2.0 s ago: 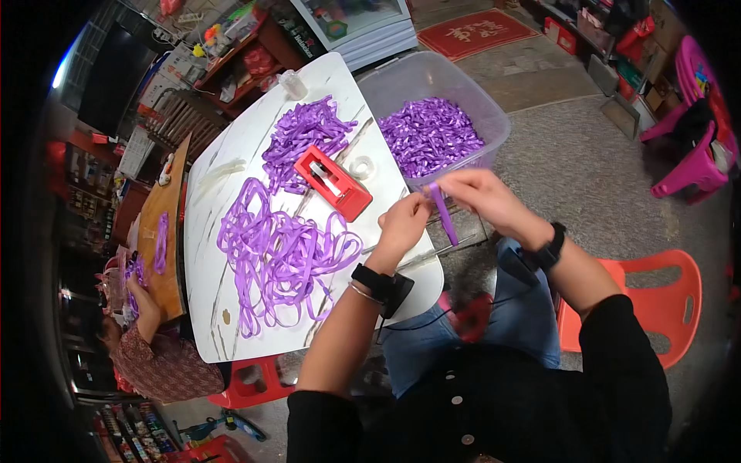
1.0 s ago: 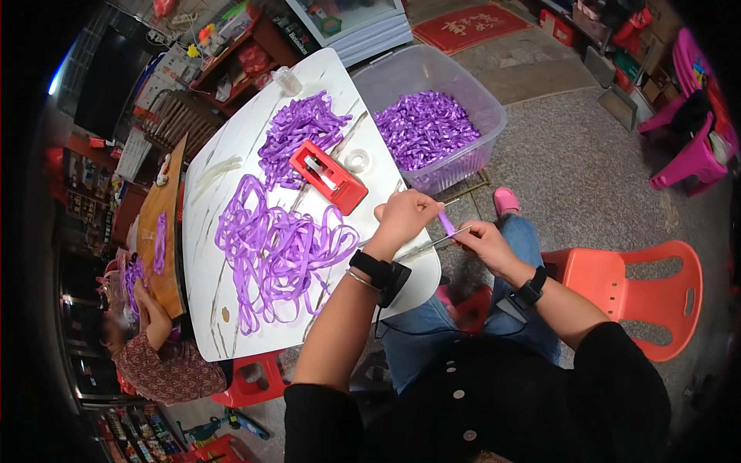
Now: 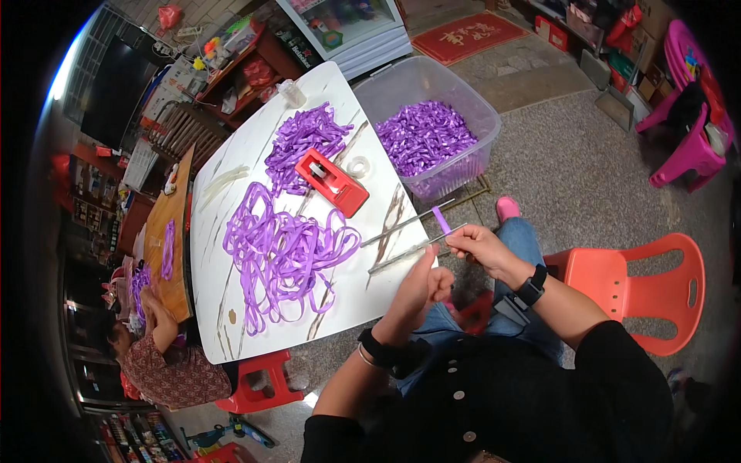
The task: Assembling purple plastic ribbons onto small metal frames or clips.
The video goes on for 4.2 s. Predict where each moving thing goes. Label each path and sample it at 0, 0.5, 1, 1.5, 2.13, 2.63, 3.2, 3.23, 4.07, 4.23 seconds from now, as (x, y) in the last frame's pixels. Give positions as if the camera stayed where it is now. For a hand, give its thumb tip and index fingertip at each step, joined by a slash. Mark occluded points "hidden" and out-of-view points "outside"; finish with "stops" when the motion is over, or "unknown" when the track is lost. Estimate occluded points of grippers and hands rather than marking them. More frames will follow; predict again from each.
left hand: (427, 247)/(445, 253) (426, 241)/(457, 240) (429, 248)/(452, 240) (436, 249)/(436, 265) (435, 253)/(439, 259) (434, 255)/(454, 237) stops
right hand: (449, 239)/(449, 243) (453, 240)/(451, 243) (415, 175)/(420, 189) (331, 182)/(339, 184) (362, 205)/(372, 208) (423, 204)/(436, 208) (447, 227)/(457, 220) (447, 227)/(458, 220) (452, 226)/(444, 231) (438, 228)/(429, 231)

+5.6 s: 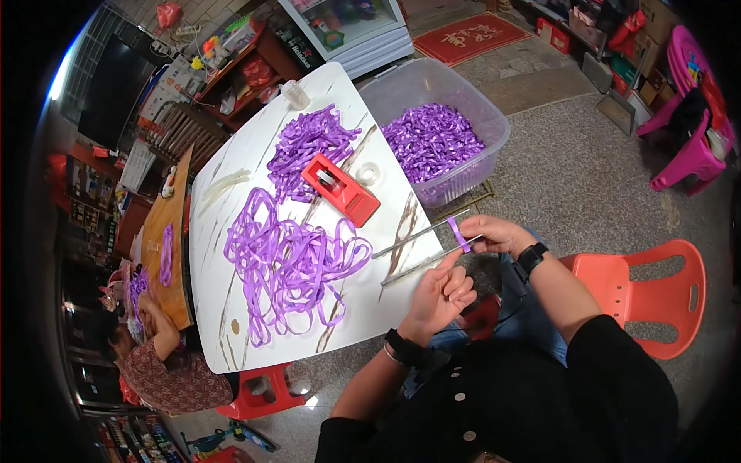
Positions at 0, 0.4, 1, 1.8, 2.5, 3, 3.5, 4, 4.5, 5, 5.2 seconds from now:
purple ribbon loop: (459, 235) (457, 237) (455, 239) (458, 235) (465, 231) (467, 181) hidden hidden hidden hidden hidden
purple ribbon loop: hidden hidden hidden hidden hidden hidden (355, 250) (249, 220) (370, 227) (533, 221) (550, 212)
left hand: (447, 270)/(468, 247) (447, 270)/(468, 247) (445, 270)/(465, 249) (446, 270)/(468, 248) (395, 278)/(416, 265) (384, 275)/(406, 263) (385, 276)/(399, 282) (383, 269)/(401, 257) (343, 262)/(355, 248) (512, 303)/(524, 286) (499, 308)/(507, 301)
right hand: (459, 233)/(456, 238) (446, 238)/(440, 243) (451, 227)/(470, 233) (447, 238)/(442, 245) (462, 217)/(457, 226) (464, 177)/(481, 179) (360, 244)/(355, 237) (215, 154)/(225, 167) (369, 119)/(349, 136) (570, 120)/(525, 95) (610, 99)/(577, 68)

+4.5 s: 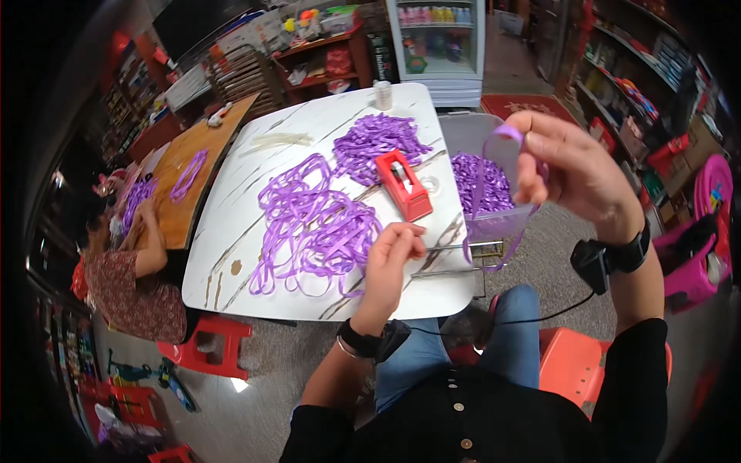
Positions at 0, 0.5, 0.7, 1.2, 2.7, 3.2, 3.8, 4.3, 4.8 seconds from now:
purple ribbon loop: (492, 191) (567, 243) (575, 248) (518, 297) (502, 281) (519, 287) (506, 266) (498, 272) (502, 294)
left hand: (403, 236)/(417, 230) (533, 308)/(540, 303) (515, 318)/(518, 318) (517, 304)/(519, 317) (483, 280)/(492, 268) (506, 289)/(511, 293) (504, 256)/(505, 262) (441, 251)/(440, 273) (414, 310)/(408, 324)
right hand: (530, 128)/(503, 133) (608, 182)/(586, 160) (633, 182)/(618, 158) (542, 287)/(535, 260) (523, 279)/(521, 272) (531, 275)/(531, 268) (504, 287)/(491, 289) (539, 298)/(538, 292) (565, 275)/(565, 254)

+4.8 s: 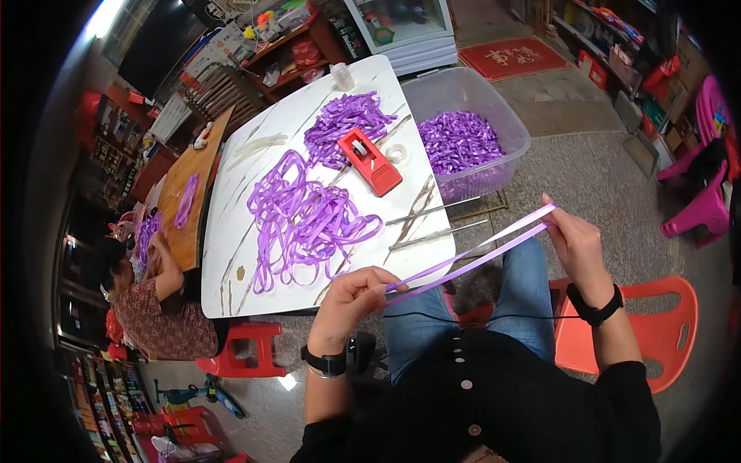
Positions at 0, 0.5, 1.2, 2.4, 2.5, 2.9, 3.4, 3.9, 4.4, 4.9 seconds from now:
purple ribbon loop: (472, 257) (458, 267) (425, 259) (423, 266) (425, 264) (439, 274) (424, 270) (451, 279) (433, 278) (455, 281)
left hand: (380, 286)/(377, 301) (363, 272)/(363, 294) (388, 249)/(393, 268) (407, 258)/(409, 273) (410, 260)/(411, 273) (417, 273)/(415, 284) (408, 257)/(405, 279) (434, 285)/(428, 295) (421, 267)/(423, 284) (438, 279)/(436, 290)
right hand: (552, 226)/(545, 202) (532, 265)/(533, 219) (454, 276)/(451, 220) (437, 255)/(432, 250) (436, 254)/(433, 249) (437, 252)/(435, 269) (444, 266)/(438, 255) (445, 264)/(454, 287) (445, 267)/(448, 269) (455, 256)/(455, 278)

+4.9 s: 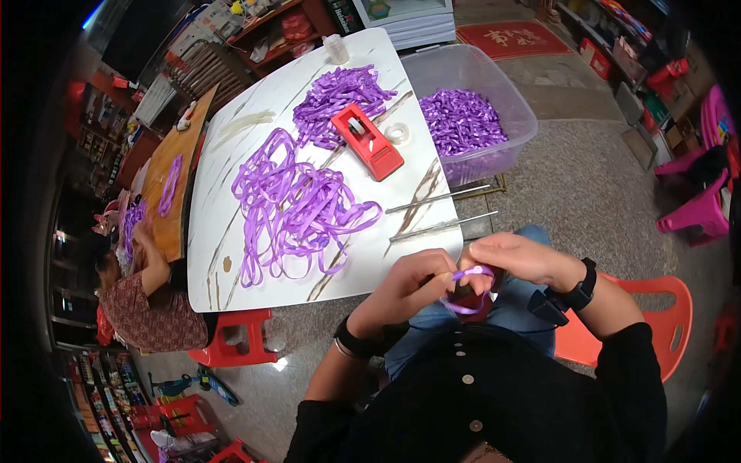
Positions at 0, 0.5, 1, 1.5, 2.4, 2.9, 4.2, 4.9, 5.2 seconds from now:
purple ribbon loop: (468, 284) (493, 264) (487, 186) (474, 197) (478, 235) (487, 272) (503, 262) (457, 166) (466, 200)
left hand: (448, 280)/(446, 292) (482, 250)/(485, 262) (456, 188)/(456, 182) (466, 185)/(462, 186) (471, 192)/(463, 193) (464, 186)/(456, 187) (468, 187)/(461, 191) (455, 183)/(454, 190) (465, 190)/(459, 193)
right hand: (468, 256)/(467, 280) (506, 258)/(504, 271) (499, 197)/(494, 200) (478, 208)/(473, 209) (491, 276)/(485, 284) (504, 357)/(505, 352) (536, 350)/(530, 341) (444, 108)/(436, 115) (461, 166)/(468, 177)

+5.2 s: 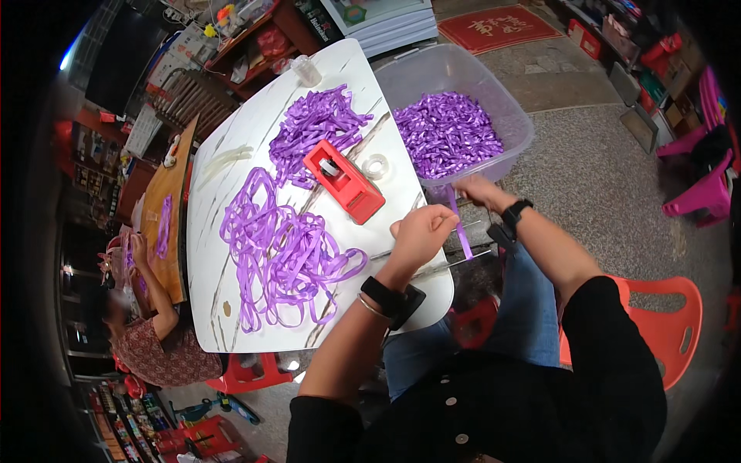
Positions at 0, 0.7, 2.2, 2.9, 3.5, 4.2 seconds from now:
purple ribbon loop: (459, 226) (476, 279) (458, 220) (465, 238) stops
left hand: (455, 220)/(449, 223) (458, 223)/(450, 225) (449, 214)/(443, 216) (460, 225)/(453, 225) (460, 224)/(451, 224) (446, 267)/(463, 267)
right hand: (452, 184)/(460, 195) (495, 328)/(485, 335) (453, 185)/(447, 192) (468, 256)/(464, 258) (468, 253)/(473, 256) (469, 259)/(464, 265)

